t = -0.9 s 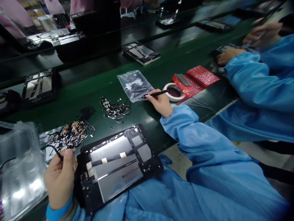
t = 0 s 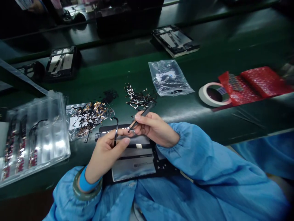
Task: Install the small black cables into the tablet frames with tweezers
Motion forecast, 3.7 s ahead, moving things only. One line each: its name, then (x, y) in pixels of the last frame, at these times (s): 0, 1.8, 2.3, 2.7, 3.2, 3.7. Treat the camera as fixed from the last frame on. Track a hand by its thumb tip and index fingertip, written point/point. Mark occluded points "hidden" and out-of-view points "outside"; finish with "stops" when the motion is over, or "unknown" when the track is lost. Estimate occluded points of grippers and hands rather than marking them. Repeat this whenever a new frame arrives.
black tweezers: (142, 115) (137, 131) (142, 136) (130, 146) (131, 146) (142, 145)
small black flex cable: (116, 129) (115, 132) (122, 130) (123, 130) (130, 128) (135, 128)
left hand: (130, 139)/(131, 134) (102, 135)/(103, 137) unknown
right hand: (134, 116)/(135, 122) (128, 127)/(128, 132) (142, 129)/(137, 127) (136, 135)/(132, 132) (136, 135)/(134, 134) (148, 135)/(142, 132)

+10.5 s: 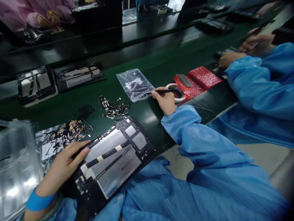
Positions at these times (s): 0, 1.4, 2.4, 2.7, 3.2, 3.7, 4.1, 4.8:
black tweezers: (163, 91) (110, 129) (115, 124) (113, 125) (118, 120) (91, 167) (114, 143) (108, 138)
black tablet frame with silver panel: (113, 163) (110, 168) stops
small black flex cable: hidden outside outside outside outside (77, 158) (69, 161) (84, 146)
left hand: (88, 151)/(90, 143) (109, 151)/(108, 150) (42, 169)/(40, 165) (14, 182)/(10, 181) outside (86, 155)/(91, 152) (81, 151)/(83, 152) (87, 148)/(88, 145)
right hand: (151, 92)/(153, 92) (100, 131)/(106, 134) (102, 131)/(108, 132) (101, 130)/(110, 129) (104, 126)/(109, 127) (98, 158)/(84, 157) (102, 140)/(101, 141) (92, 139)/(89, 140)

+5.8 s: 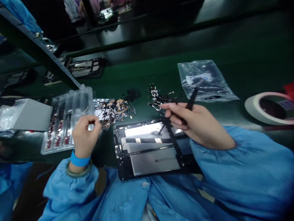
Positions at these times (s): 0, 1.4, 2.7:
black tweezers: (189, 106) (150, 139) (151, 139)
small black flex cable: (163, 123) (146, 124) (154, 121)
right hand: (165, 105)/(162, 110) (158, 130)/(150, 125) (168, 129)/(160, 126)

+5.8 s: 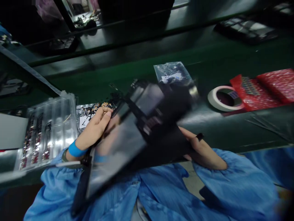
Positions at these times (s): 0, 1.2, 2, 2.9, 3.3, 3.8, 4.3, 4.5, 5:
black tweezers: (198, 138) (236, 22) (140, 100) (118, 109) (121, 105) (133, 119) (128, 110) (133, 100) (151, 84)
black tablet frame with silver panel: (138, 135) (185, 49) stops
right hand: (189, 138)/(165, 127) (230, 11)/(213, 13) (138, 100)/(135, 101) (115, 110)/(118, 109) (119, 108)/(120, 109) (128, 114)/(127, 115) (125, 113)/(126, 115) (128, 103)/(128, 104) (150, 85)/(147, 83)

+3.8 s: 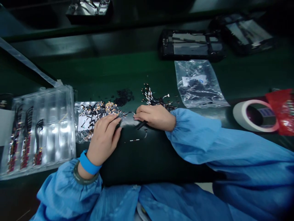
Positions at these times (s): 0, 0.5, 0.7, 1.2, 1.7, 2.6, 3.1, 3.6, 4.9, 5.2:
black tweezers: (141, 125) (136, 114) (144, 103) (168, 85) (205, 88) (139, 99) (137, 125) (140, 134) (131, 127) (132, 132)
left hand: (119, 129)/(122, 120) (110, 124)/(113, 115) (114, 126)/(118, 120) (133, 139)/(137, 132) (132, 139)/(136, 133) (134, 141)/(138, 132) (134, 141)/(138, 133) (134, 141)/(138, 132) (119, 130)/(121, 120) (119, 130)/(121, 119)
right hand: (136, 118)/(134, 118) (132, 118)/(133, 119) (138, 106)/(137, 106) (168, 87)/(164, 83) (202, 89)/(213, 91) (136, 101)/(135, 99) (135, 119)/(133, 119) (140, 125)/(132, 121) (128, 120)/(126, 117) (128, 127)/(122, 121)

